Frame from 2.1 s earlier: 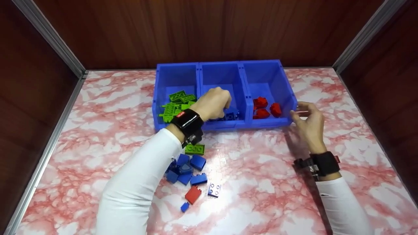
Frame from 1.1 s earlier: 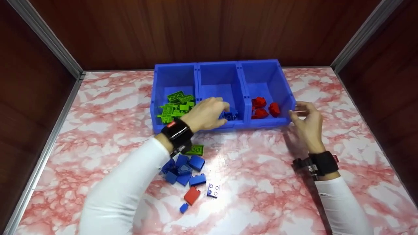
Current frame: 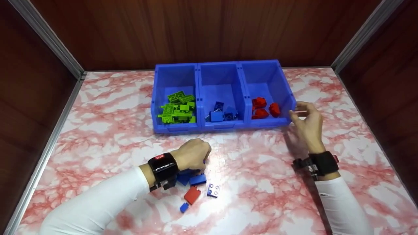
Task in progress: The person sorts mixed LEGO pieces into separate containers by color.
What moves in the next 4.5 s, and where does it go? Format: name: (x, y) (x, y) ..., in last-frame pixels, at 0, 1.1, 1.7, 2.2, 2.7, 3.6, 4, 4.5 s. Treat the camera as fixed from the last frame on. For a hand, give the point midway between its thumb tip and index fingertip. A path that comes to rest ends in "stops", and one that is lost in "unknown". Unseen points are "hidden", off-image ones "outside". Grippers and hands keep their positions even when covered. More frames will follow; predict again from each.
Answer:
blue LEGO brick: (202, 164) (227, 107) hidden hidden hidden (228, 107) stops
green flat LEGO plate: (197, 151) (197, 151) (197, 151) (197, 151) (197, 151) (202, 152) (203, 152) (199, 131)
left hand: (206, 162) (233, 108) (236, 99) (237, 103) (243, 107) (208, 151) (207, 152) (206, 135)

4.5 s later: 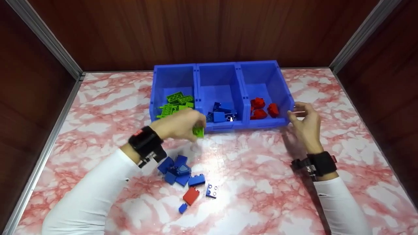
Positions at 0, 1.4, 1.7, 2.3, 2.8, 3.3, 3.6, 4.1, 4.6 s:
green flat LEGO plate: (198, 132) hidden (186, 116) stops
small blue LEGO brick: (184, 170) (184, 170) (184, 170) (184, 170) (186, 170) (198, 148) (205, 127) (215, 104) hidden
left hand: (205, 135) (195, 108) (197, 113) (195, 164) (189, 172) (204, 152) (212, 131) (217, 102) (218, 102)

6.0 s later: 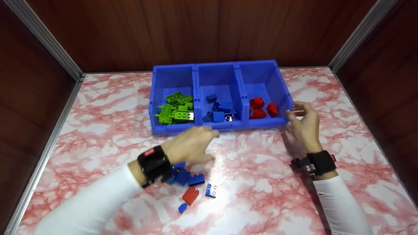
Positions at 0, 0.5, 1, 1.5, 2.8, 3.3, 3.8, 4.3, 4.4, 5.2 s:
narrow blue LEGO brick: (196, 180) (200, 178) (202, 178) (211, 155) (232, 105) (233, 107) (231, 107) stops
left hand: (219, 147) (206, 171) (204, 179) (217, 158) (234, 102) (234, 105) (236, 106) (236, 124) (236, 139) (218, 192)

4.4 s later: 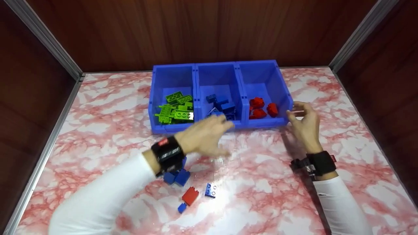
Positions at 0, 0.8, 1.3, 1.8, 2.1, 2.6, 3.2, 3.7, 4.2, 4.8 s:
blue square LEGO plate: (211, 190) (215, 190) (217, 186) (225, 143) (228, 120) (235, 114) (234, 115) stops
left hand: (236, 139) (218, 192) (219, 186) (229, 149) (234, 125) (239, 114) (239, 112) (225, 132) (195, 156) (188, 162)

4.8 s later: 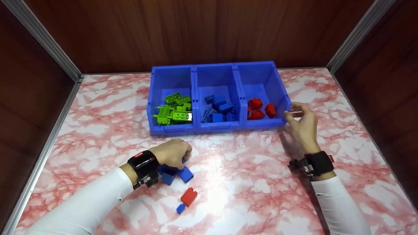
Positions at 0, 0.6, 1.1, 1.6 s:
blue LEGO brick: (184, 161) (193, 149) (220, 118) hidden
left hand: (187, 163) (202, 148) (222, 119) (224, 105)

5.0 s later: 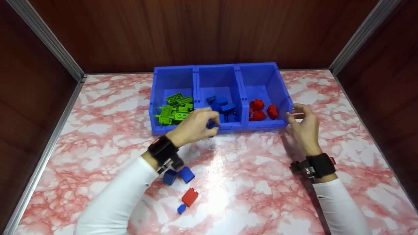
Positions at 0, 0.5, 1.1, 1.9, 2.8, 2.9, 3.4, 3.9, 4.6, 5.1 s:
blue LEGO brick: (212, 124) (227, 109) (228, 111) (231, 114) stops
left hand: (220, 127) (237, 110) (241, 108) (210, 98) (155, 111) (154, 112) (155, 114) stops
right hand: (293, 108) (294, 108) (294, 108) (294, 108) (294, 108) (293, 108) (296, 104) (241, 124) (193, 167) (187, 177)

